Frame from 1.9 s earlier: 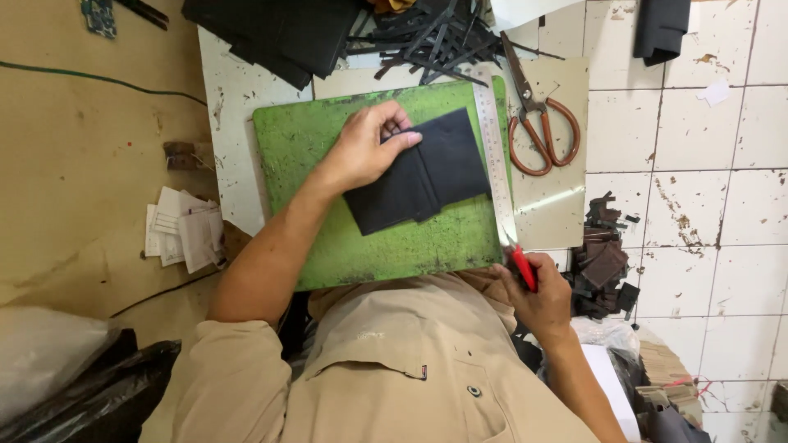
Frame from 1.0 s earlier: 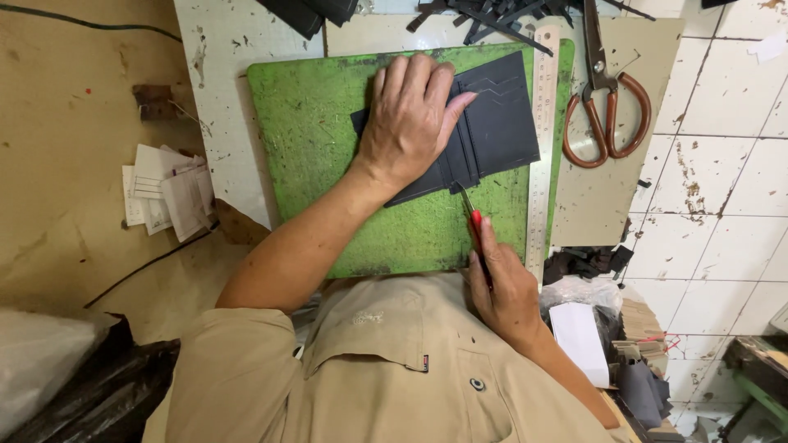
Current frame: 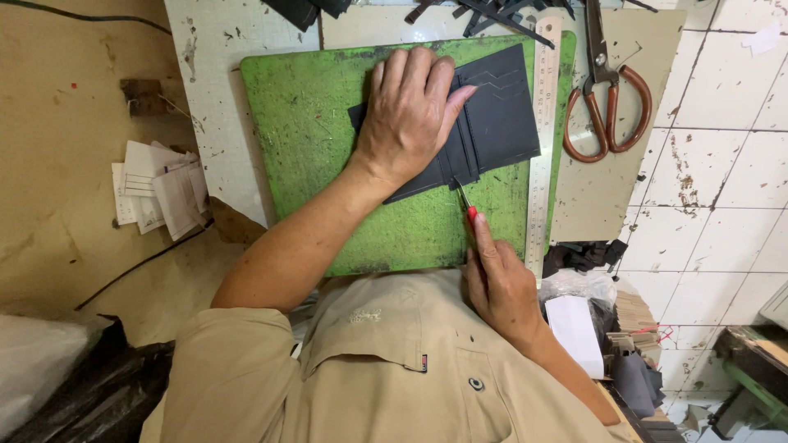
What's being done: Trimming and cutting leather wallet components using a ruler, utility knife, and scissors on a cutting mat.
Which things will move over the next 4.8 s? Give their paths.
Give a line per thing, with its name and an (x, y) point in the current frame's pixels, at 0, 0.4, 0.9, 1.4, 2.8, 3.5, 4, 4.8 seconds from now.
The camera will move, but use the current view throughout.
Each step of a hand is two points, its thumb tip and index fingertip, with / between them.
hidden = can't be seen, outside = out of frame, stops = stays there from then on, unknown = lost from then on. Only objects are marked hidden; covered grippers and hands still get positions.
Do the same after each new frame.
black leather wallet: (447, 123) (449, 124) (452, 125) (452, 124) (483, 187) (501, 220) (479, 219) (456, 156)
red utility knife: (473, 224) (473, 223) (492, 227) (486, 220) (609, 259) (636, 225) (615, 194) (548, 97)
left hand: (475, 87)/(444, 75) (474, 87)/(443, 75) (475, 87)/(444, 77) (475, 86)/(445, 76) (441, 171)/(446, 169) (451, 233)/(450, 232) (469, 239)/(482, 210) (433, 149)/(418, 99)
right hand: (472, 253)/(480, 217) (473, 264)/(479, 219) (487, 255)/(501, 221) (485, 250)/(496, 216) (546, 254)/(585, 260) (559, 234)/(608, 236) (534, 235)/(572, 211) (495, 148)/(521, 121)

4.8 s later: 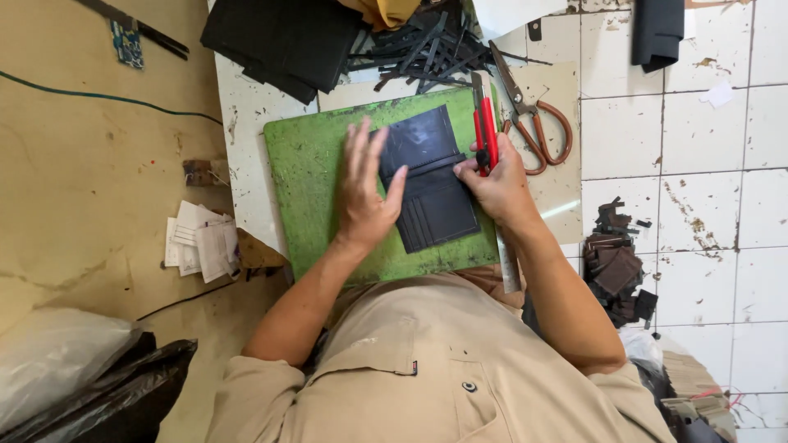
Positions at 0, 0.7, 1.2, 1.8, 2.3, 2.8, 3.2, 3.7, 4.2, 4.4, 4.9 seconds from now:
steel ruler: (496, 185) (496, 185) (496, 185) (498, 169) (493, 160) (449, 175) stops
red utility knife: (485, 126) (463, 128) (479, 135) (526, 266) (527, 276) (480, 269) (478, 269) (476, 273) (474, 273) (474, 273) (508, 203)
left hand: (400, 165)/(381, 127) (450, 191)/(446, 148) (450, 189)/(445, 146) (447, 191)/(445, 144) (446, 201)/(439, 140) (448, 203)/(433, 129) (446, 202)/(434, 130) (449, 199)/(432, 128) (450, 201)/(432, 127) (461, 196)/(433, 127) (455, 202)/(433, 131)
right hand: (455, 168)/(471, 146) (457, 169)/(467, 149) (466, 166)/(480, 151) (505, 273)/(529, 257) (503, 276)/(521, 248) (473, 271)/(477, 245) (470, 272)/(477, 243) (471, 275)/(483, 247) (475, 274)/(483, 247) (475, 275)/(484, 246) (500, 221)/(515, 179)

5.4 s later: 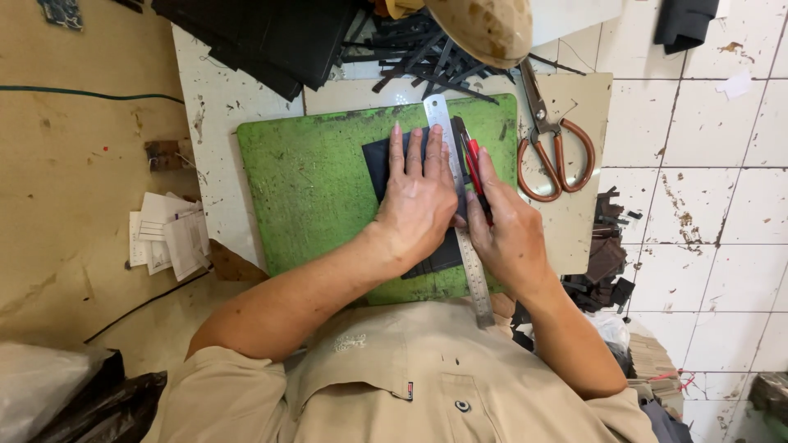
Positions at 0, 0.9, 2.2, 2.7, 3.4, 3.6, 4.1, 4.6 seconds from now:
red utility knife: (474, 170) (481, 223) (471, 165) (482, 225) (493, 257) (491, 255) (486, 250) (490, 275)
left hand: (455, 220)/(444, 148) (465, 218)/(446, 141) (455, 219)/(445, 148) (460, 225)/(442, 149) (465, 231)/(446, 161) (467, 242)/(447, 162) stops
right hand: (474, 196)/(481, 150) (479, 257)/(487, 213) (470, 199)/(466, 149) (480, 261)/(479, 216) (491, 284)/(498, 248) (486, 278)/(492, 242) (484, 276)/(488, 241) (493, 306)/(498, 269)

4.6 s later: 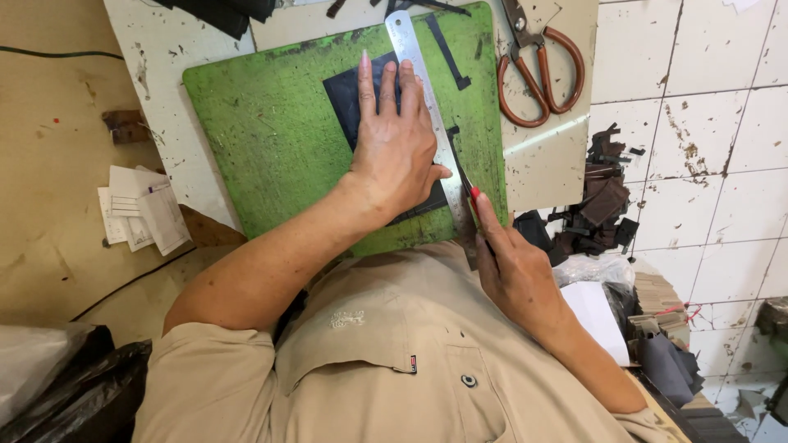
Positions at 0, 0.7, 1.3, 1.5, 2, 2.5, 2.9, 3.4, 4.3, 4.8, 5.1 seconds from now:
black leather wallet: (387, 139) (388, 141) (388, 140) (388, 141) (389, 140) (397, 149) (307, 178) (341, 156) (298, 82) (328, 73) (326, 87)
steel ruler: (436, 141) (435, 146) (434, 143) (435, 142) (437, 147) (440, 159) (442, 103) (439, 148) stops
red utility knife: (477, 209) (480, 198) (469, 181) (466, 175) (483, 220) (498, 261) (457, 230) (421, 290) stops
brown-handled scissors: (528, 44) (528, 44) (528, 44) (528, 44) (528, 44) (528, 44) (528, 44) (528, 44) (532, 74) (474, 250) (473, 263)
left hand: (452, 173)/(420, 83) (452, 172)/(420, 82) (450, 172)/(420, 84) (450, 172)/(422, 85) (450, 172)/(419, 84) (391, 168)/(351, 68) (274, 191)/(266, 191) (316, 192)/(291, 120) (330, 125)/(306, 85) (362, 126)/(339, 81) (359, 142)/(333, 93)
right hand: (482, 241)/(482, 199) (480, 222)/(485, 179) (472, 211)/(475, 168) (471, 211)/(473, 163) (483, 246)/(487, 199) (469, 244)/(497, 212) (448, 211)/(472, 171) (432, 166)/(433, 168) (523, 103)/(544, 48) (478, 261)/(453, 224) (479, 262)/(449, 222)

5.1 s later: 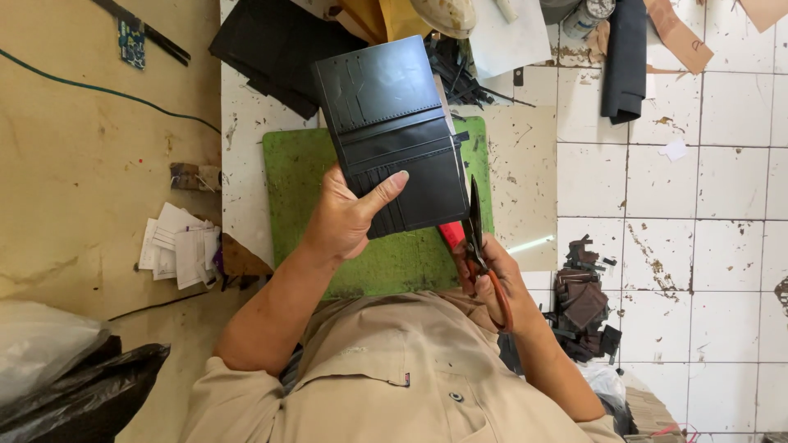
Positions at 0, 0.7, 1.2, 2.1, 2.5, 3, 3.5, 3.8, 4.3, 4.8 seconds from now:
black leather wallet: (390, 135) (389, 139) (388, 138) (352, 159) (312, 187) (328, 199) (342, 201) (332, 198) (344, 205) (349, 197)
brown-handled scissors: (479, 255) (475, 256) (473, 252) (510, 170) (514, 175) stops
left hand: (405, 171)/(393, 141) (408, 172)/(397, 142) (404, 175)/(395, 144) (367, 201)/(359, 168) (328, 214)/(318, 191) (340, 222)/(333, 200) (351, 225)/(345, 206) (343, 219)/(338, 201) (355, 226)/(351, 205) (360, 217)/(354, 198)
right hand: (480, 278)/(455, 256) (476, 281)/(452, 259) (469, 277)/(451, 260) (506, 188)/(517, 171) (455, 196)/(462, 191) (468, 186)/(475, 181) (468, 146)/(467, 142) (464, 176)/(464, 159) (448, 106)/(447, 93) (464, 196)/(473, 193)

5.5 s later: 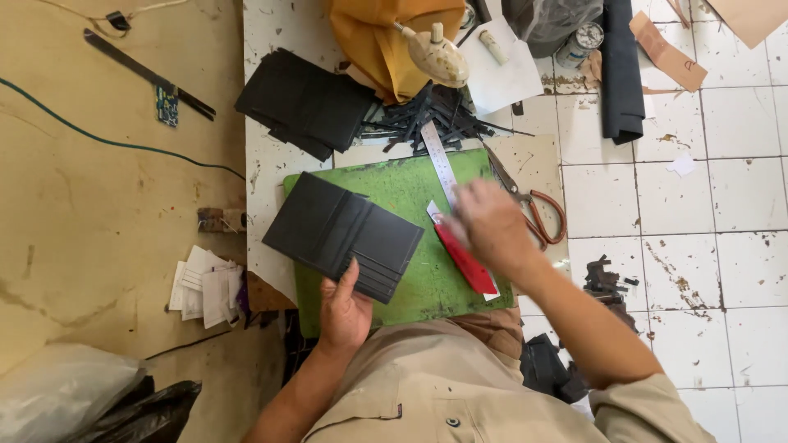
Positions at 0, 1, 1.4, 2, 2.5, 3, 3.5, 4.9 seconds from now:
black leather wallet: (343, 236) (387, 227) (407, 224) (411, 216) (410, 214) (410, 214) (410, 214) (405, 225)
steel ruler: (456, 203) (470, 198) (496, 227) (463, 224) (460, 223) (459, 224) stops
red utility knife: (463, 256) (523, 259) (534, 324) (495, 320) (492, 322) (488, 323) (487, 324) (474, 210)
left hand: (354, 264)/(348, 243) (415, 241)/(399, 187) (433, 195)/(432, 189) (458, 222)/(452, 192) (458, 221)/(452, 192) (468, 239)/(452, 194) (469, 246)/(453, 195) (462, 251)/(450, 197)
right hand: (442, 220)/(454, 193) (497, 270)/(512, 250) (497, 328)/(519, 287) (475, 315)/(484, 286) (474, 318)/(482, 288) (474, 321)/(479, 290) (470, 325)/(480, 291) (471, 234)/(477, 198)

